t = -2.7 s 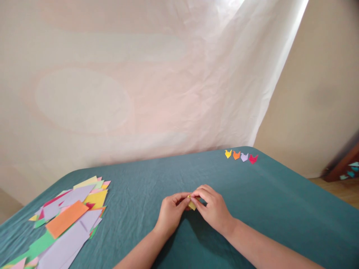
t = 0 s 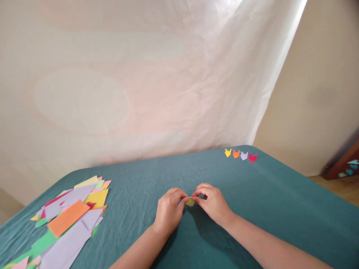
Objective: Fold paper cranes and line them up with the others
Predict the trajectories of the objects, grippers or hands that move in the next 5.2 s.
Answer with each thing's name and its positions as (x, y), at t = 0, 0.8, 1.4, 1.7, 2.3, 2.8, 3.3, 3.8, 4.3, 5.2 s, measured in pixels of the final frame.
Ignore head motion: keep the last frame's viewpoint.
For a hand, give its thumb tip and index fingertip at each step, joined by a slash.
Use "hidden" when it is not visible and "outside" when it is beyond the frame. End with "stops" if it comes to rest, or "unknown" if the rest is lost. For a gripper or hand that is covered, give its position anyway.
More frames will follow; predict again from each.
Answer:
pale yellow folded origami paper: (190, 201) (184, 190) (191, 199) (190, 197) (187, 194) (187, 198) (186, 195) (190, 201) stops
left hand: (186, 198)/(189, 202) (182, 191)/(182, 193) (188, 199)/(188, 201) (186, 196)/(189, 199) (182, 193)/(182, 192) (181, 200)/(188, 199) (181, 200)/(185, 199) (185, 198)/(187, 196) (184, 200)/(185, 196) (186, 203)/(186, 198)
right hand: (194, 198)/(193, 200) (194, 195)/(191, 195) (194, 197)/(194, 202) (194, 196)/(194, 200) (195, 195)/(198, 199) (197, 200)/(186, 192) (193, 201)/(190, 203) (195, 198)/(191, 198) stops

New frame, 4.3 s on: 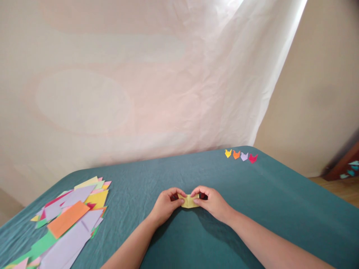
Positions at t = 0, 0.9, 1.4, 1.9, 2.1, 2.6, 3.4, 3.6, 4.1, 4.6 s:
left hand: (184, 200)/(185, 197) (186, 203)/(187, 198) (186, 204)/(187, 198) (185, 204)/(188, 198) (185, 203)/(188, 198) (184, 204)/(187, 199) (184, 204)/(188, 200) (189, 204)/(191, 201) stops

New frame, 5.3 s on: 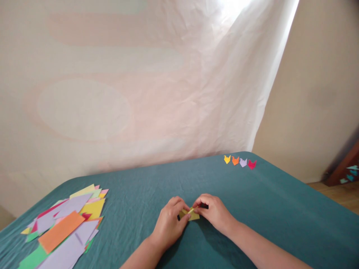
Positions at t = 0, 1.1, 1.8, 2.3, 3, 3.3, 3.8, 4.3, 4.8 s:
pale yellow folded origami paper: (191, 214) (188, 215) (186, 216) (190, 203) (191, 210) (191, 211) (189, 209) (188, 210) (192, 215)
left hand: (188, 215)/(191, 214) (185, 217)/(189, 212) (181, 212)/(185, 210) (190, 209)/(190, 204) (188, 205)/(193, 205) (186, 204)/(192, 204) (185, 207)/(190, 209) (185, 207)/(188, 211) (187, 208)/(190, 214)
right hand: (196, 210)/(195, 211) (192, 212)/(191, 215) (190, 214)/(190, 219) (194, 205)/(193, 209) (193, 205)/(192, 208) (193, 206)/(190, 208) (192, 207)/(190, 210) (192, 208)/(191, 213) (196, 203)/(192, 198)

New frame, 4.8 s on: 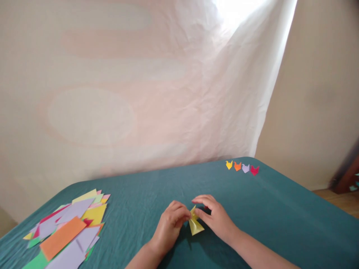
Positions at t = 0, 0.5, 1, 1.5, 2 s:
left hand: (189, 215)/(193, 222) (190, 218)/(192, 217) (190, 216)/(191, 224) (189, 215)/(191, 223) (190, 217)/(192, 212)
right hand: (198, 210)/(194, 205) (197, 216)/(196, 217) (198, 215)/(194, 218) (196, 215)/(193, 219) (196, 211)/(195, 214)

